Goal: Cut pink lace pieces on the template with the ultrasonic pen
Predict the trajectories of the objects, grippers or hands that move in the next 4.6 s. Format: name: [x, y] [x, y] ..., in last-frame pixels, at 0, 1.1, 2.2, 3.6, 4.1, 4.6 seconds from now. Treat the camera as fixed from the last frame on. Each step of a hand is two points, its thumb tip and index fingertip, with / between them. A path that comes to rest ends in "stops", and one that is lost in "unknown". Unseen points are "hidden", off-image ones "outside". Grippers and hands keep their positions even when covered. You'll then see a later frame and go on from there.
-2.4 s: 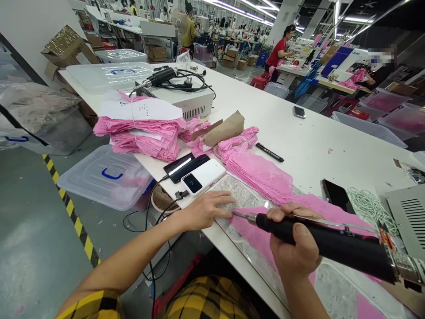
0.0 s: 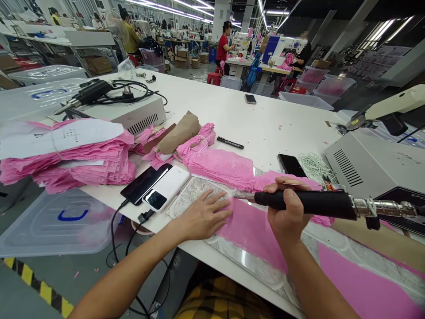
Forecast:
black ultrasonic pen: [315, 203] [396, 216] [367, 211] [307, 205] [302, 208] [298, 209]
pink lace piece: [250, 229] [248, 225] [248, 226] [250, 229] [243, 231] [241, 231]
left hand: [225, 221]/[232, 213] [223, 217]/[231, 211] [224, 218]/[232, 211] [223, 223]/[227, 216] [201, 234]/[211, 225] [201, 234]/[210, 226]
right hand: [285, 190]/[286, 185] [356, 194]/[354, 191] [330, 196]/[325, 189] [279, 191]/[281, 192] [275, 197]/[275, 194] [271, 198]/[274, 197]

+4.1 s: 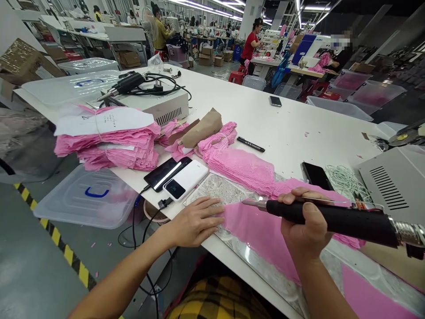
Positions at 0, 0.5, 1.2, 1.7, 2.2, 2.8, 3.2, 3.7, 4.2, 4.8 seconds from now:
black ultrasonic pen: [335, 220] [331, 219] [318, 218] [318, 218] [314, 218] [358, 229] [323, 226] [318, 222] [381, 236] [387, 238]
left hand: [215, 228]/[225, 221] [215, 228]/[225, 222] [213, 228]/[223, 223] [213, 227]/[223, 222] [213, 226]/[223, 222] [197, 215]/[215, 217] [200, 224]/[220, 225] [201, 224]/[220, 223] [242, 216]/[249, 212] [243, 220]/[249, 209]
right hand: [304, 203]/[303, 201] [299, 204]/[301, 203] [286, 203]/[288, 200] [289, 205]/[291, 200] [285, 204]/[288, 201] [328, 211]/[330, 207] [290, 208]/[289, 202] [287, 207]/[287, 202] [338, 211]/[340, 208] [339, 213]/[340, 210]

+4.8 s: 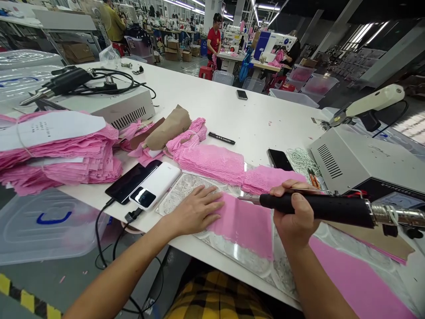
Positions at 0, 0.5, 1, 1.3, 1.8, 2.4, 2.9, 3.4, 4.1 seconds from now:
black ultrasonic pen: [324, 208] [321, 205] [357, 219] [354, 217] [400, 235] [403, 238] [398, 235] outside [408, 250]
pink lace piece: [242, 222] [241, 223] [238, 220] [238, 219] [246, 223] [228, 213] [229, 212] [236, 217] [236, 217]
left hand: [219, 216]/[224, 204] [218, 216]/[223, 204] [217, 216]/[223, 204] [218, 216]/[224, 204] [240, 221]/[247, 218] [275, 251]/[273, 227] [276, 252]/[275, 228] [279, 269]/[277, 243] [284, 283]/[282, 262]
right hand: [291, 194]/[292, 190] [287, 192]/[290, 191] [318, 203]/[321, 201] [312, 200]/[314, 200] [358, 215]/[358, 212] [355, 216]/[356, 212] [351, 213]/[352, 210] [370, 226]/[367, 220] [360, 230]/[356, 224]

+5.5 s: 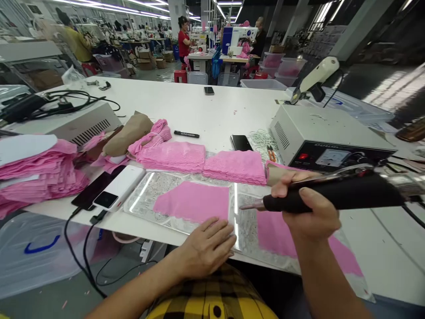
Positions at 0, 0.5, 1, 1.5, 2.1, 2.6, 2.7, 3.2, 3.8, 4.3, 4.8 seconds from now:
black ultrasonic pen: [335, 196] [370, 202] hidden hidden outside outside outside outside outside outside outside
pink lace piece: [292, 239] [303, 234] [299, 234] [298, 234] [308, 232] [314, 232] stops
left hand: [233, 251]/[238, 240] [284, 245]/[281, 229] [294, 253]/[284, 231] [295, 252]/[283, 231] [292, 250]/[287, 228] [316, 251]/[315, 228] stops
right hand: [301, 190]/[295, 182] [336, 192]/[333, 187] unknown

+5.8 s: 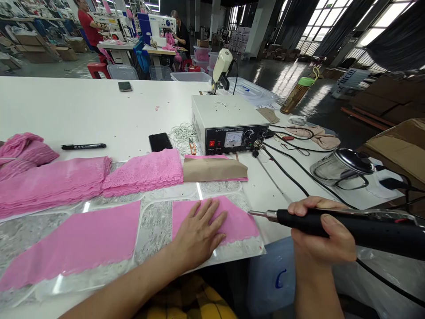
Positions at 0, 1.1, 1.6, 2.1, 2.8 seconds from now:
black ultrasonic pen: [355, 229] [368, 249] [367, 250] [311, 231] [226, 211]
pink lace piece: [214, 220] [214, 220] [214, 220] [213, 225] [196, 235]
left hand: [224, 234]/[226, 213] [224, 234]/[226, 213] [224, 234]/[226, 213] [216, 263]/[215, 239] [174, 298]/[181, 264]
right hand: [322, 219]/[318, 211] [342, 238]/[336, 229] [341, 238]/[335, 229] [323, 234]/[317, 224] [214, 210]/[216, 204]

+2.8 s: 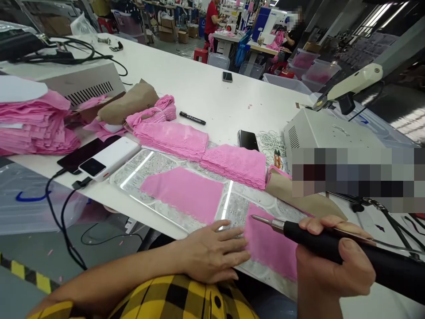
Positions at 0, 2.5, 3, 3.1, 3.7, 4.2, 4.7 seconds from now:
black ultrasonic pen: [362, 257] outside hidden hidden hidden hidden hidden
pink lace piece: [276, 244] [276, 235] [270, 225] [268, 239] hidden hidden hidden
left hand: [240, 279]/[248, 256] [326, 298]/[320, 289] [311, 259]/[313, 256] [309, 247]/[308, 243] [150, 179]/[150, 180] [148, 184]/[151, 185] [140, 191]/[149, 181]
right hand: [340, 244]/[338, 238] outside unknown

